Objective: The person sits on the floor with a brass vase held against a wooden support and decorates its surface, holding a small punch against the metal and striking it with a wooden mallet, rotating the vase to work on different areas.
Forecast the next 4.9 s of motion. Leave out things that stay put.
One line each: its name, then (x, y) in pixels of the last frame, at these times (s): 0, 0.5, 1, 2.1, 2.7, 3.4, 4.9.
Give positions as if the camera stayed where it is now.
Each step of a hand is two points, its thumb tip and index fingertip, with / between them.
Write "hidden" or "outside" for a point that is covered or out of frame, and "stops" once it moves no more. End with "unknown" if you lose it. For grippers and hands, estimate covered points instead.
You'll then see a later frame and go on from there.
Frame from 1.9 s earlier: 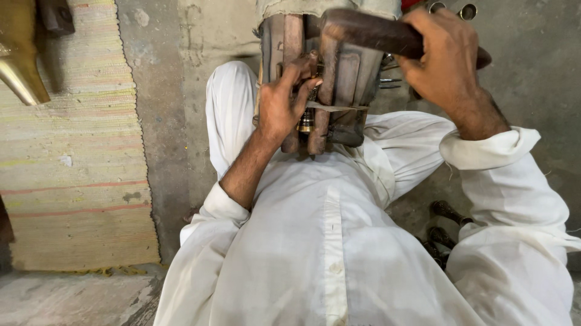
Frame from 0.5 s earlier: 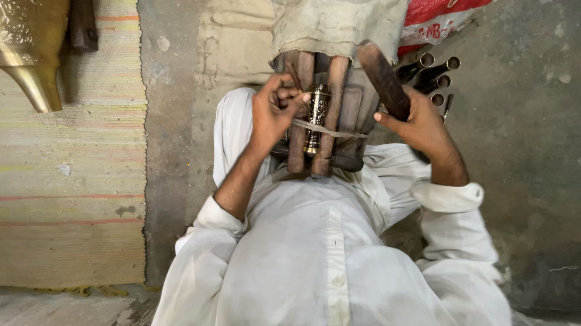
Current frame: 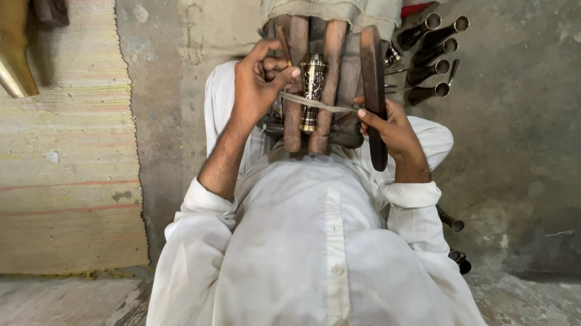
dark wooden mallet stick: (374, 98) (376, 93) (390, 73) (427, 54) (429, 61) (423, 39) (457, 26)
small metal punch: (285, 49) (330, 63) (329, 71) (333, 69) (320, 58) (322, 63) (323, 68)
left hand: (295, 69)/(284, 47) (324, 82)/(326, 54) (324, 87)/(326, 62) (328, 86)/(331, 61) (320, 78)/(318, 53) (320, 81)/(319, 57) (318, 84)/(320, 60)
right hand: (359, 113)/(357, 104) (362, 112)/(361, 99) (375, 86)/(394, 77) (428, 61)/(433, 46) (425, 75)/(432, 63) (424, 47)/(426, 30) (441, 43)/(444, 23)

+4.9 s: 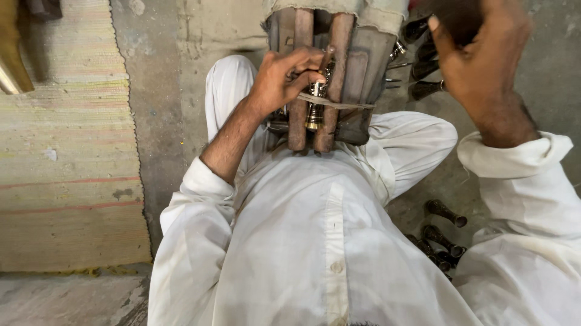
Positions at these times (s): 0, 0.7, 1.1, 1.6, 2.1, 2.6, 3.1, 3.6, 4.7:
dark wooden mallet stick: (463, 18) (450, 16) (438, 32) (438, 34) (435, 59) (382, 107) (389, 89) (418, 63) (422, 72)
small metal punch: (325, 62) (327, 62) (328, 63) (329, 66) (306, 49) (311, 39) (349, 57) stops
left hand: (319, 78)/(322, 53) (318, 74)/(324, 51) (314, 73)/(325, 56) (316, 73)/(327, 56) (313, 53)/(309, 37) (311, 59)/(309, 35) (336, 76)/(346, 51) (334, 73)/(341, 47) (337, 74)/(343, 51)
right hand: (446, 36)/(450, 15) (452, 45)/(445, 26) (445, 49)/(442, 29) (445, 49)/(445, 33) (417, 74)/(428, 59) (367, 118)/(365, 109) (373, 109)/(379, 94) (408, 75)/(423, 56) (408, 80)/(424, 67)

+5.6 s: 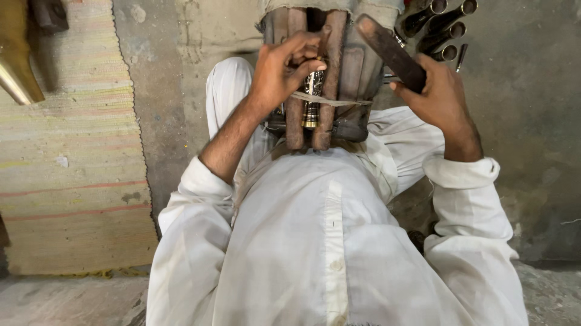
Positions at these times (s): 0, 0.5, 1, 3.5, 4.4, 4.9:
dark wooden mallet stick: (409, 71) (422, 9) hidden outside (429, 0) (433, 0)
right hand: (393, 87)/(407, 73) (416, 25)/(427, 4) unknown

